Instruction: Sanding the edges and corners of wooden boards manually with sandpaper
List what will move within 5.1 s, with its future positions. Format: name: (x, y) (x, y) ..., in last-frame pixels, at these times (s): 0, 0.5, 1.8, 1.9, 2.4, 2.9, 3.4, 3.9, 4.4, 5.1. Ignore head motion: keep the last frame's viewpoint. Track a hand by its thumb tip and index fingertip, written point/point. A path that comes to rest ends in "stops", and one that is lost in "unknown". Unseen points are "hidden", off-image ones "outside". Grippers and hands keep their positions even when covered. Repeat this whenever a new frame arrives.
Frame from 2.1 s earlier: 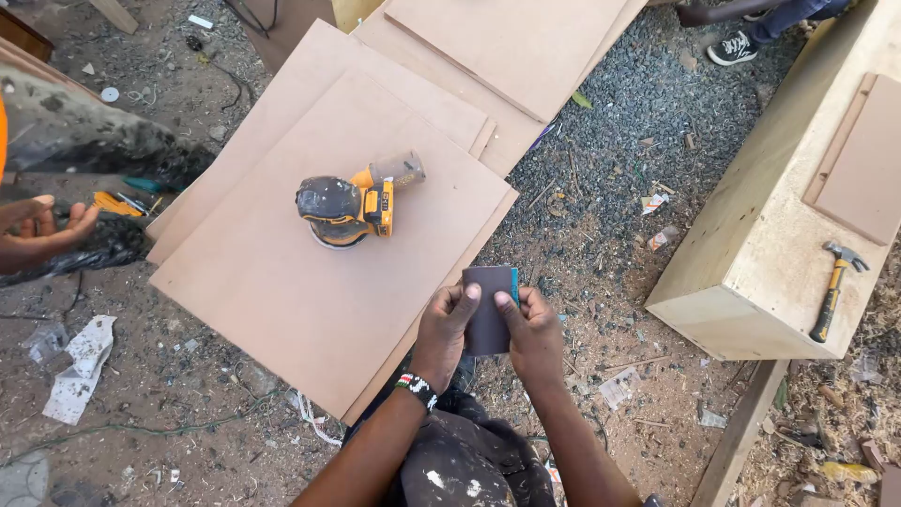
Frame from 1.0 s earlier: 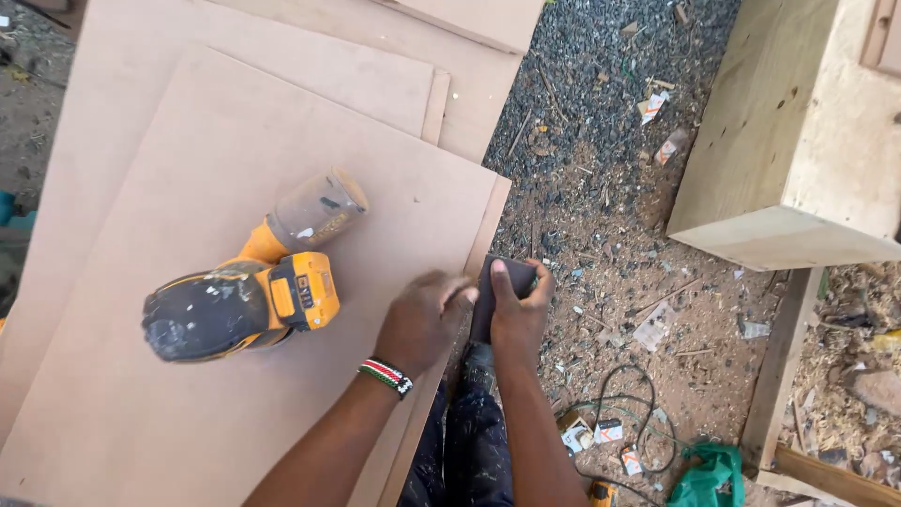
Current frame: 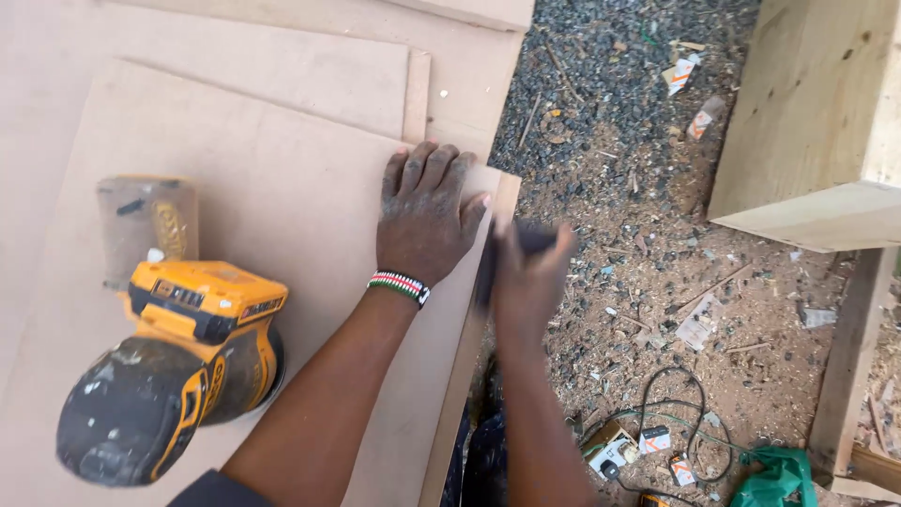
folded dark sandpaper: (510, 256) (486, 356) (477, 369) (475, 371) (477, 360) (489, 304) (481, 344) (492, 288) (489, 329) (492, 300)
left hand: (489, 193)/(470, 157) (494, 206)/(465, 151) (479, 254)/(465, 205) (477, 252)/(465, 205) (480, 250)/(465, 203) (476, 244)/(467, 200) (459, 249)/(466, 203) (471, 245)/(465, 206) (484, 252)/(462, 207) (480, 250)/(464, 206)
right hand: (502, 220)/(556, 223) (473, 326)/(515, 323) (473, 342)/(493, 324) (471, 345)/(491, 326) (469, 334)/(493, 317) (484, 275)/(509, 266) (479, 321)/(503, 307) (488, 263)/(512, 253) (485, 306)/(509, 290) (488, 276)/(511, 262)

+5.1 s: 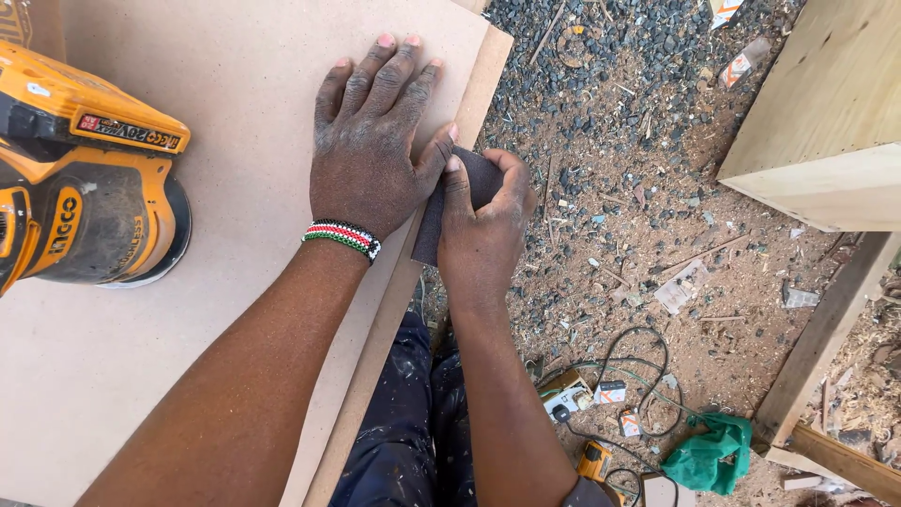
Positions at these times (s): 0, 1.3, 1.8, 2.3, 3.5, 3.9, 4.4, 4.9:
folded dark sandpaper: (456, 197) (487, 258) (438, 252) (463, 203) (464, 214) (475, 150) (440, 258) (476, 148)
left hand: (450, 130)/(436, 67) (451, 134)/(419, 116) (452, 148)/(442, 87) (421, 193)/(438, 142) (438, 195)/(437, 142) (440, 196)/(430, 139) (443, 195)/(435, 138) (452, 192)/(437, 139)
right hand: (455, 164)/(487, 156) (485, 251)/(493, 230) (454, 281)/(447, 216) (478, 226)/(451, 168) (484, 247)/(454, 182) (489, 175)/(471, 113) (468, 289)/(448, 218) (511, 193)/(477, 111)

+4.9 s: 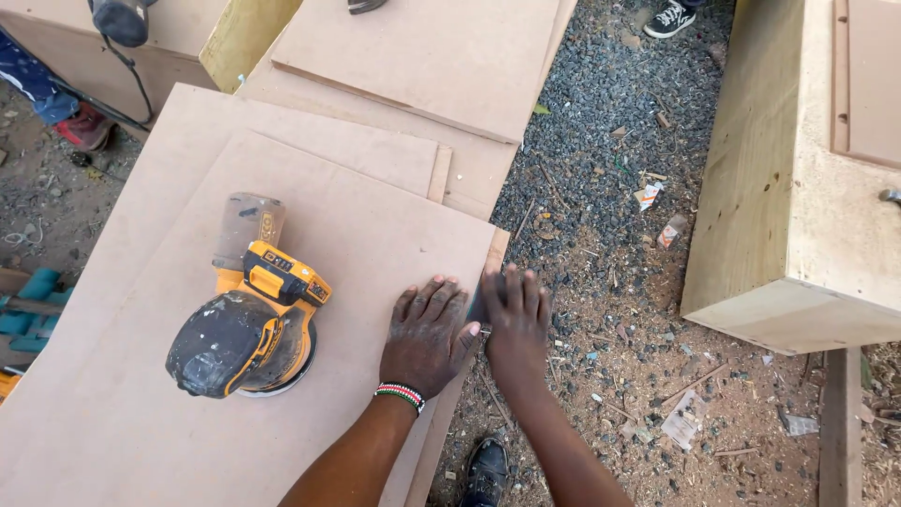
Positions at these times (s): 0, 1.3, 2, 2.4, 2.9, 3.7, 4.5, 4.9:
folded dark sandpaper: (487, 299) (479, 336) (475, 363) (493, 276) (482, 313) (484, 323) (483, 306) (484, 305)
right hand: (514, 327)/(487, 276) (493, 363)/(475, 314) (480, 383)/(470, 329) (510, 303)/(494, 256) (477, 340)/(482, 289) (480, 341)/(479, 302) (474, 330)/(481, 280) (473, 329)/(481, 280)

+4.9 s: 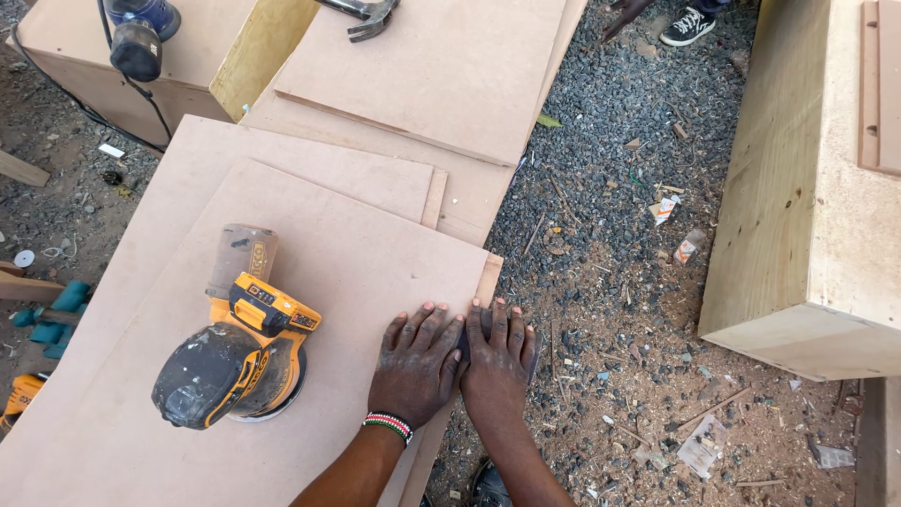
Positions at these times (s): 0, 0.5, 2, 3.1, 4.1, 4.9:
folded dark sandpaper: (479, 331) (474, 365) (479, 329) (477, 342) (464, 377) (473, 393)
right hand: (468, 355)/(475, 305) (473, 387)/(468, 336) (472, 344)/(476, 302) (471, 372)/(469, 321) (467, 408)/(485, 347) (486, 396)/(500, 350)

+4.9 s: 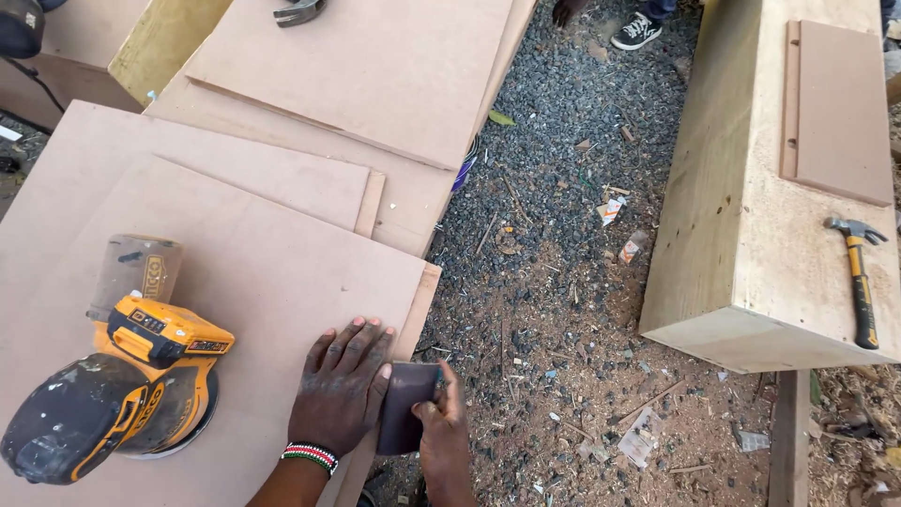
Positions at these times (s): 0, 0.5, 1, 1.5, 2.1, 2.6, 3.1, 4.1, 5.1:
folded dark sandpaper: (410, 404) (416, 378) (419, 357) (421, 354) (419, 356) (416, 365) (421, 363) (430, 308) (419, 337)
right hand: (422, 408)/(440, 358) (408, 360)/(451, 350) (411, 341)/(435, 328) (411, 338)/(439, 326) (410, 337)/(441, 321) (408, 349)/(437, 332) (410, 349)/(438, 333) (420, 297)/(458, 277) (409, 327)/(446, 307)

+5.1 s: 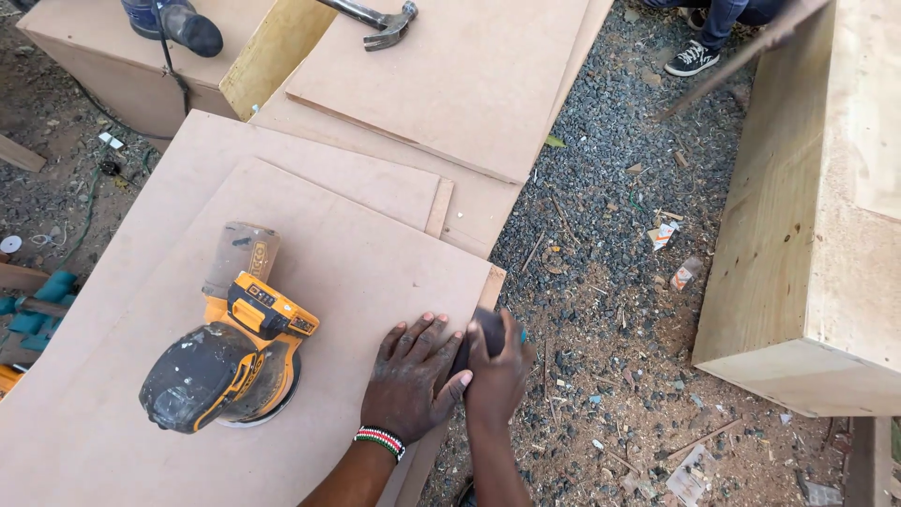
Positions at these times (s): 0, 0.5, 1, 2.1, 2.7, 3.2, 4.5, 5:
folded dark sandpaper: (483, 338) (460, 396) (479, 340) (490, 315) (491, 315) (487, 323) (495, 308) (471, 375)
right hand: (475, 326)/(509, 311) (457, 385)/(485, 361) (473, 331)/(506, 315) (483, 307)/(514, 292) (484, 307)/(516, 292) (480, 318)/(511, 301) (486, 301)/(517, 286) (462, 364)/(489, 347)

